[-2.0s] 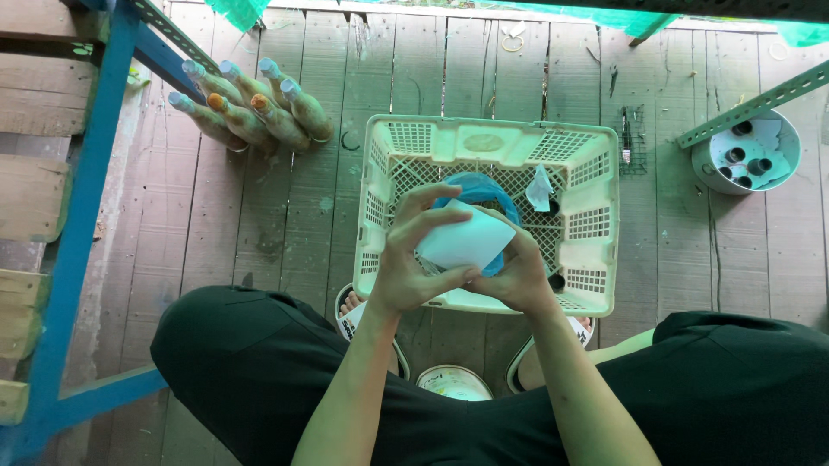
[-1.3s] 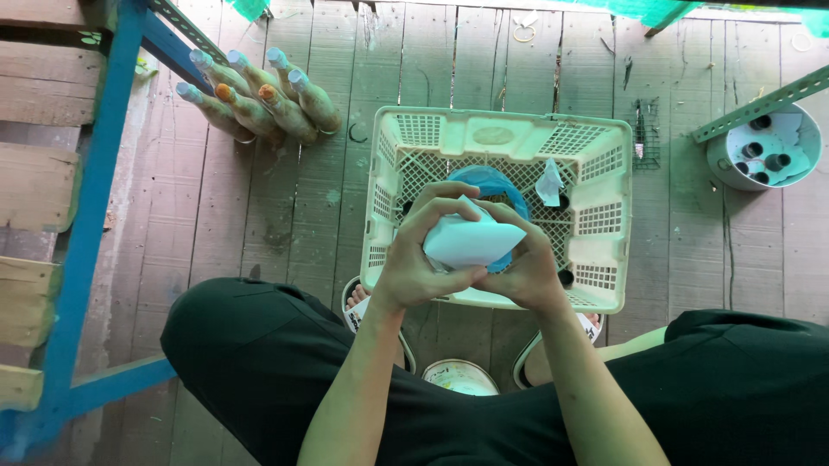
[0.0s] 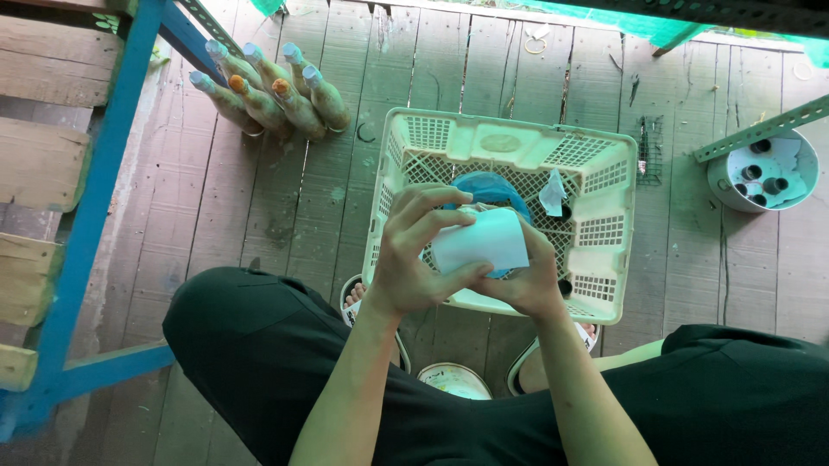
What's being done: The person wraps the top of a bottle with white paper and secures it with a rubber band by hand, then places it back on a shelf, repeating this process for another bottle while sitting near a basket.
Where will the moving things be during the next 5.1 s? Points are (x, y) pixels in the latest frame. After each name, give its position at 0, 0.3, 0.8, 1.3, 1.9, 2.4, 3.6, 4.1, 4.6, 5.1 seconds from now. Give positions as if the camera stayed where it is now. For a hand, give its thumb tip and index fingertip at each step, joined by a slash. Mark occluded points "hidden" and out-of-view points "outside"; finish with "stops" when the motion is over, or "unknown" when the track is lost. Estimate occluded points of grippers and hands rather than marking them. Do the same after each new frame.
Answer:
glass bottle with plastic-covered top: (471, 241) (469, 239) (474, 239) (475, 239) (463, 239) (461, 241) (484, 242) (498, 245) (501, 247) (506, 250)
white paper square: (481, 242) (469, 240) (477, 241) (478, 240) (461, 235) (467, 241) (497, 247) (510, 260) (516, 259) (523, 257)
left hand: (492, 261)/(476, 220) (477, 255)/(478, 222) (495, 270)/(487, 222) (497, 261)/(488, 222) (486, 254)/(473, 218) (477, 271)/(470, 221) (505, 274)/(499, 225) (508, 288)/(508, 238) (488, 246)/(497, 238) (499, 281)/(499, 255)
right hand: (464, 274)/(480, 224) (458, 267)/(477, 208) (460, 270)/(487, 211) (455, 267)/(485, 205) (455, 271)/(477, 237) (455, 272)/(493, 226) (496, 272)/(515, 204) (511, 290)/(520, 236) (506, 288)/(527, 237) (514, 285)/(533, 235)

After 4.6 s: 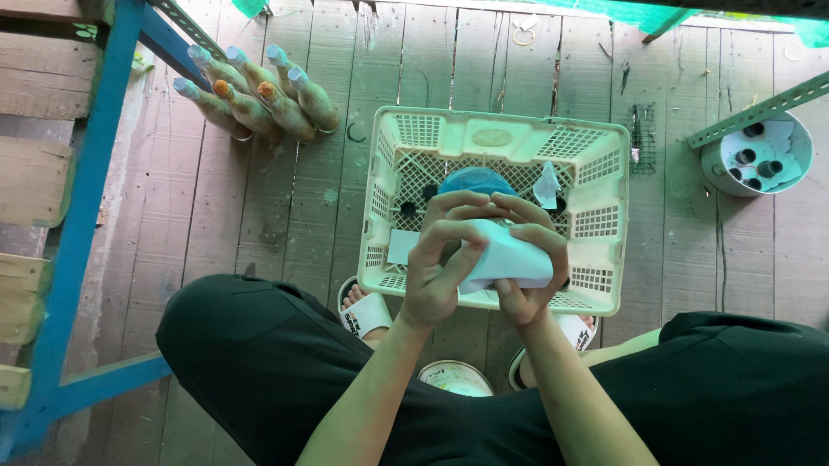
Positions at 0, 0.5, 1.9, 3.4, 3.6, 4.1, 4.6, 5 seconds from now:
glass bottle with plastic-covered top: (490, 246) (494, 249) (504, 253) (510, 248) (512, 247) (502, 249) (485, 253) (481, 251)
white paper square: (505, 258) (513, 255) (522, 263) (530, 260) (529, 258) (514, 245) (500, 235) (493, 243)
left hand: (476, 245)/(485, 237) (489, 281)/(488, 255) (493, 262)/(498, 252) (511, 265)/(508, 250) (506, 271)/(505, 246) (492, 272)/(484, 231) (498, 288)/(456, 204) (465, 286)/(470, 206)
right hand: (497, 287)/(516, 234) (504, 284)/(522, 232) (504, 289)/(525, 233) (499, 280)/(518, 220) (497, 279)/(515, 220) (523, 273)/(514, 211) (512, 261)/(508, 214) (490, 272)/(497, 214)

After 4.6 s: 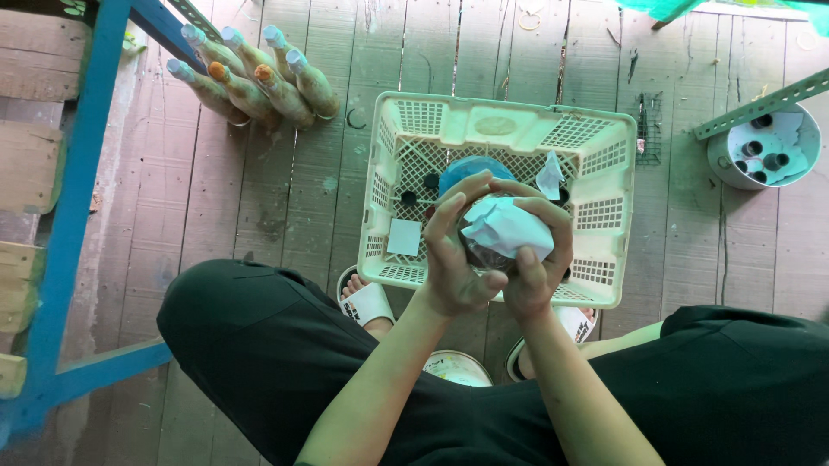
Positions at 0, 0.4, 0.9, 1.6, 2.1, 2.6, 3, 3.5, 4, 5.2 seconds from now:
glass bottle with plastic-covered top: (492, 246) (488, 244) (490, 240) (466, 242) (470, 245) (473, 247) (474, 247) (481, 246) stops
white paper square: (508, 228) (477, 242) (486, 243) (447, 236) (465, 250) (476, 259) (486, 254) (493, 258) (499, 254) (486, 261)
left hand: (505, 283)/(463, 195) (471, 280)/(478, 197) (481, 258)/(477, 200) (478, 301)/(451, 204) (488, 329)/(453, 196) (490, 325)/(468, 200) (482, 323)/(471, 212) (476, 310)/(483, 210) (458, 251)/(479, 218) (466, 319)/(460, 218)
right hand: (520, 255)/(515, 206) (497, 266)/(504, 206) (492, 264)/(496, 203) (494, 276)/(501, 216) (491, 274)/(499, 238) (528, 301)/(501, 234) (495, 245)/(508, 212) (471, 260)/(491, 217) (473, 268)/(491, 219) (491, 315)/(486, 233)

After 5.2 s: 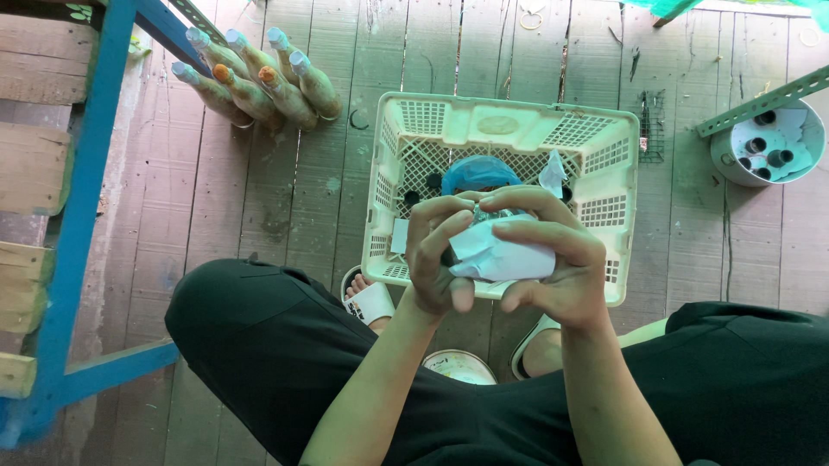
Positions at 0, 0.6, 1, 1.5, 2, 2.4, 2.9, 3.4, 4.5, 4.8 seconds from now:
glass bottle with plastic-covered top: (487, 238) (481, 236) (487, 237) (488, 236) (480, 228) (460, 219) (452, 217) (446, 210) (440, 210) (451, 210)
white paper square: (500, 250) (498, 242) (554, 229) (565, 169) (559, 172) (565, 168) stops
white paper square: hidden hidden hidden hidden hidden (493, 221) (484, 240) (477, 253) (480, 221) (514, 192)
left hand: (473, 315)/(465, 215) (456, 277)/(465, 202) (469, 286)/(473, 200) (473, 295)/(470, 204) (529, 258)/(469, 195) (492, 232)/(451, 194) (492, 232)/(436, 196) (492, 239)/(426, 189) (488, 238)/(417, 189) (495, 248)/(431, 189)
right hand: (497, 311)/(492, 230) (534, 253)/(500, 246) (595, 200)/(572, 252) (585, 160)/(578, 170) (578, 177)/(573, 177) (524, 201)/(526, 200) (459, 246)/(458, 241) (480, 246)/(480, 239) (486, 225)/(488, 224) (536, 163)/(546, 163)

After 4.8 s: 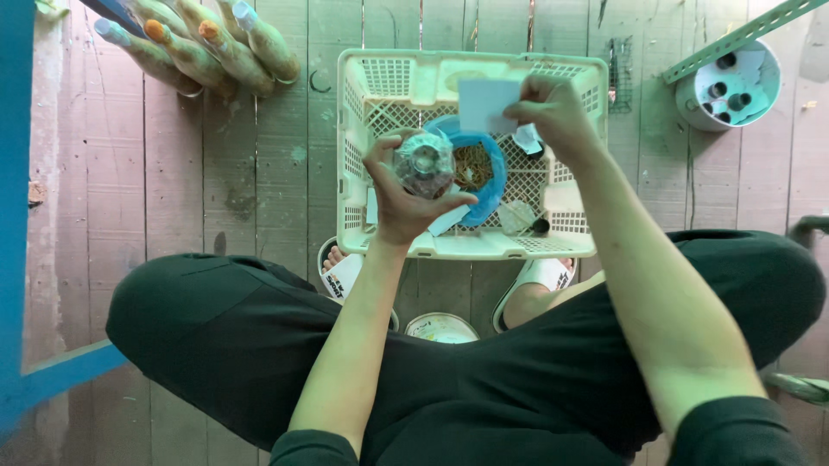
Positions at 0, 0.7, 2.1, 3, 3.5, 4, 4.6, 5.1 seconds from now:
glass bottle with plastic-covered top: (424, 164) (447, 209) (476, 207) stops
white paper square: (488, 106) (488, 220) (511, 176) (518, 179) (514, 180) (515, 180) (511, 180) (522, 169)
left hand: (471, 201)/(401, 143) (494, 238)/(436, 180) (498, 231)/(471, 194) (502, 231)/(475, 191) (504, 230)/(475, 189) (506, 231)/(479, 191) (506, 230)/(467, 191) (513, 229)/(459, 183)
right hand: (508, 114)/(517, 112) (505, 252)/(495, 234) (485, 227)/(494, 183) (483, 232)/(494, 183) (488, 230)/(491, 187) (478, 229)/(494, 186) (468, 229)/(485, 182) (466, 228)/(489, 180)

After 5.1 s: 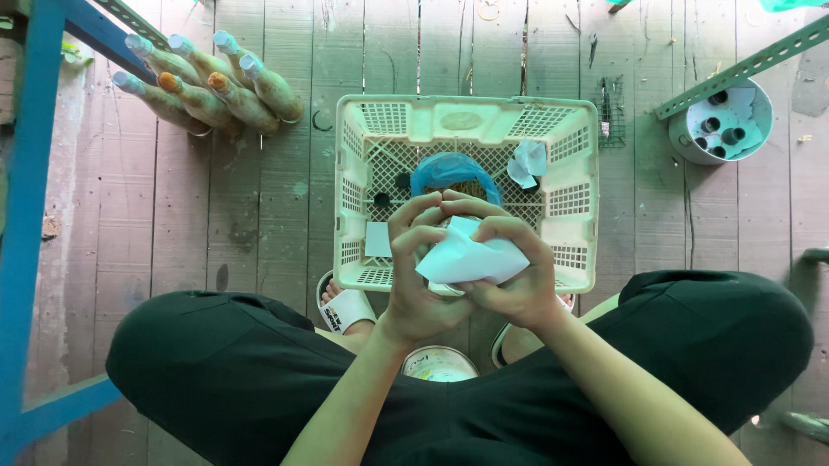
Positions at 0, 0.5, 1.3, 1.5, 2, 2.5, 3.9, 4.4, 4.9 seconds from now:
glass bottle with plastic-covered top: (464, 259) (487, 248) (487, 241) (486, 243) (485, 249) (481, 250) (491, 257) (493, 254) (482, 250)
white paper square: (471, 256) (489, 243) (500, 238) (499, 240) (500, 245) (498, 246) (508, 251) (511, 245) (496, 243)
left hand: (497, 278)/(441, 236) (479, 291)/(443, 270) (469, 256)/(468, 249) (470, 254)/(476, 250) (470, 252)/(470, 249) (472, 250)/(479, 230) (478, 259)/(474, 267) (507, 301)/(480, 252) (473, 269)/(464, 245)
right hand: (449, 279)/(470, 234) (469, 262)/(493, 229) (467, 258)/(495, 226) (465, 258)/(493, 229) (464, 263)/(492, 232) (464, 264)/(488, 232) (473, 274)/(492, 236) (470, 267)/(493, 225) (493, 257)/(491, 208)

